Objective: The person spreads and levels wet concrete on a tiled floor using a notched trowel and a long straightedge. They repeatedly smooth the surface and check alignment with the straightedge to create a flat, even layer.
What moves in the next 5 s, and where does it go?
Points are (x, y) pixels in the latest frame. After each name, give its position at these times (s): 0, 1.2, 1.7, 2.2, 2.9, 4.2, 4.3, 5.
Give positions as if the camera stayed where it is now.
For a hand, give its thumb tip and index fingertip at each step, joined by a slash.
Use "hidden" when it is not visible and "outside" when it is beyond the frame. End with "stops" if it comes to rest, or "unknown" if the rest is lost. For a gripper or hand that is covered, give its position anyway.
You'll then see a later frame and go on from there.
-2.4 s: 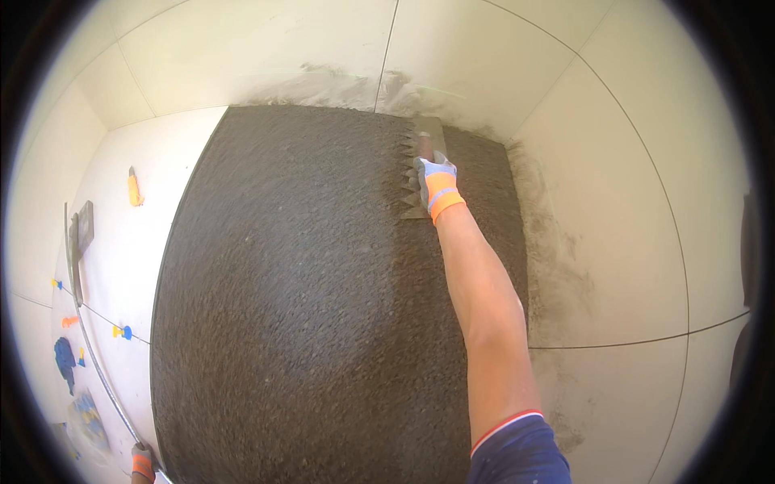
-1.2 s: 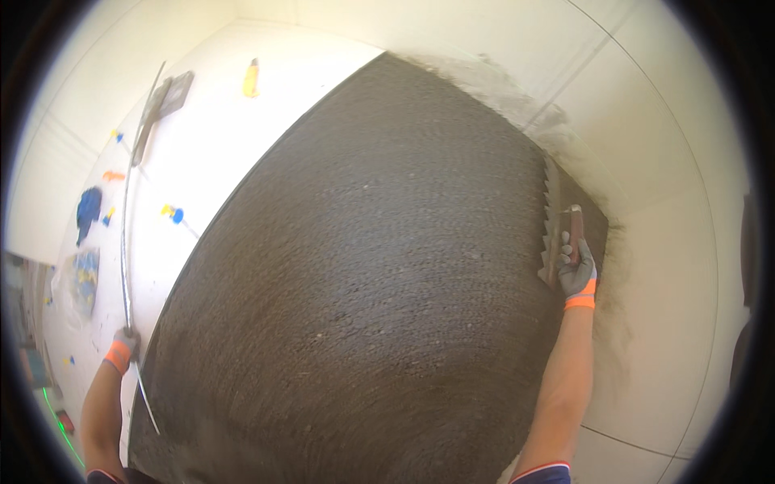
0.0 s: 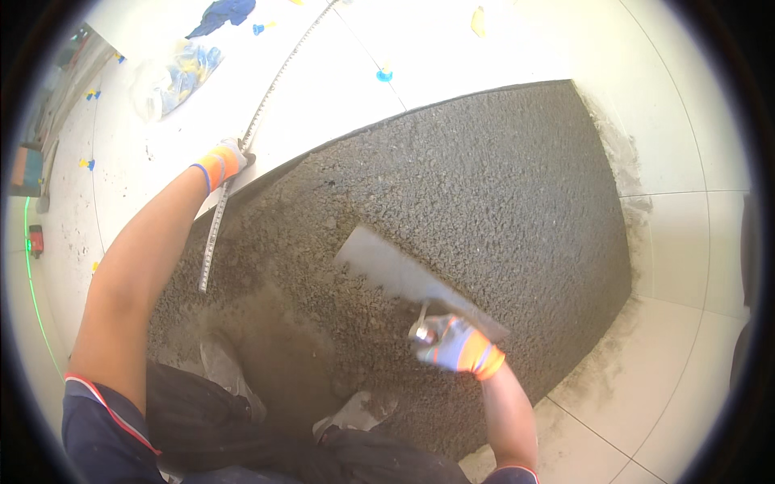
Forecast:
notched steel trowel: (421, 288) (399, 224) (445, 241) (436, 198) (488, 214) (565, 281) (558, 251) (567, 255)
long flexible metal ruler: (260, 109) (265, 109) (265, 108) (265, 99) (263, 87) (257, 64) stops
left hand: (251, 158)/(237, 152) (257, 159)/(241, 152) (256, 160)/(239, 151) (247, 161)/(234, 153) (238, 154)/(226, 143) (216, 141)/(211, 141) stops
right hand: (421, 352)/(421, 341) (395, 237)/(391, 244) (422, 253)/(416, 254) (418, 163)/(415, 170) (475, 188)/(473, 191) (566, 254)/(563, 257) (562, 221)/(559, 224) (583, 226)/(576, 225)

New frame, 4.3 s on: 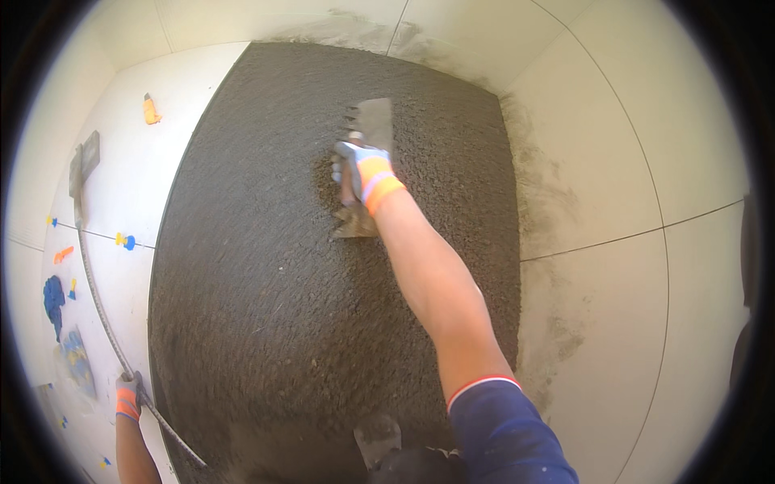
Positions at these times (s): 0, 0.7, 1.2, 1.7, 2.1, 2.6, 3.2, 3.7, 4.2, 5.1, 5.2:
notched steel trowel: (364, 167) (385, 153) (447, 221) (492, 199) (464, 251) (499, 187) (486, 227) (402, 285) (307, 341) (220, 388) (219, 376)
long flexible metal ruler: (98, 305) (95, 306) (96, 305) (98, 308) (101, 319) (103, 321) (106, 321) (111, 324) (120, 328) (128, 336) (143, 357)
left hand: (135, 371)/(133, 375) (131, 370)/(130, 376) (127, 365)/(126, 371) (134, 370)/(132, 376) (131, 372)/(130, 377) (132, 371)/(132, 372) (134, 369)/(133, 368) (138, 367)/(136, 368) (150, 361)/(138, 362) (150, 359)/(145, 361) (150, 359)/(147, 360)
right hand: (336, 145)/(338, 150) (366, 119)/(363, 125) (461, 181)/(441, 183) (492, 194)/(511, 189) (484, 240)/(493, 252) (483, 216)/(497, 212) (460, 262)/(475, 249) (388, 338)/(400, 325) (338, 379)/(341, 367) (224, 398)/(233, 406) (226, 400)/(234, 402)

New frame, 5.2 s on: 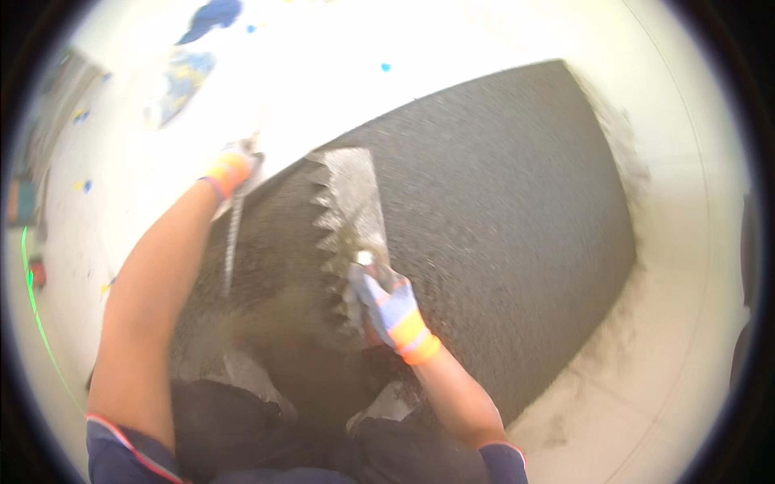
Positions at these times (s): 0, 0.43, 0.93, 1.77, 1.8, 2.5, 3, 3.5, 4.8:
notched steel trowel: (356, 242) (504, 345) (487, 414) (474, 413) stops
long flexible metal ruler: (252, 145) (226, 120) (196, 91) (646, 343) (653, 345) (668, 302) (648, 271) (646, 266) (647, 135)
left hand: (260, 154)/(250, 151) (220, 144)/(211, 141) (206, 91)/(208, 88) (522, 368)/(522, 357) (523, 374)/(523, 363) (396, 400)/(390, 390) (410, 402)/(393, 396) stops
right hand: (355, 270)/(351, 276) (481, 353)/(481, 355) (471, 415)/(464, 417) (605, 364)/(587, 345) (619, 356)/(593, 343) (708, 294)/(690, 286) (678, 263)/(663, 254) (674, 256)/(665, 248) (661, 121)/(646, 119)

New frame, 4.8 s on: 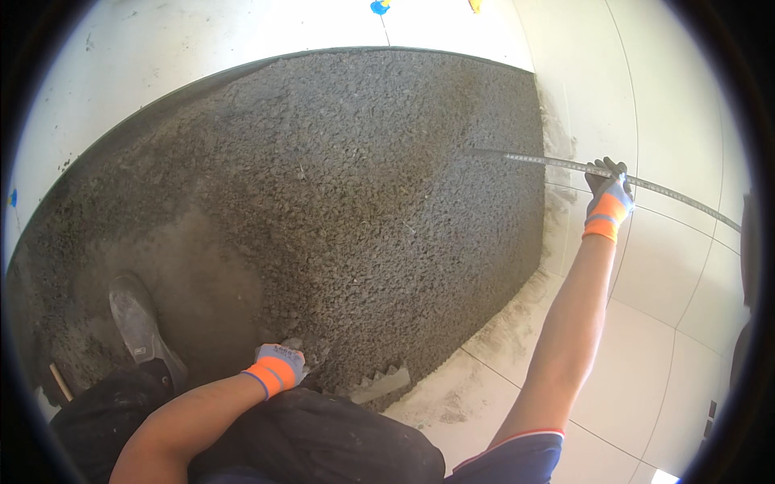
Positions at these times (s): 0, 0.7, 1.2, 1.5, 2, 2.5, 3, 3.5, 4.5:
long flexible metal ruler: (602, 172) (598, 169) (604, 176) (614, 272) (588, 302) (591, 300) (586, 301) (574, 304) (84, 127)
left hand: (310, 372)/(291, 362) (310, 373)/(291, 363) (307, 373)/(287, 363) (299, 373)/(279, 364) (291, 372)/(272, 362) (290, 371)/(271, 361) (289, 370)/(271, 359) (339, 348)/(316, 330) (75, 85)/(90, 106)
right hand: (621, 167)/(607, 160) (615, 164)/(600, 158) (611, 172)/(600, 167) (607, 262)/(596, 257) (582, 292)/(574, 287) (583, 289)/(574, 285) (574, 287)/(567, 285) (594, 305)/(590, 293) (306, 329)/(318, 312)

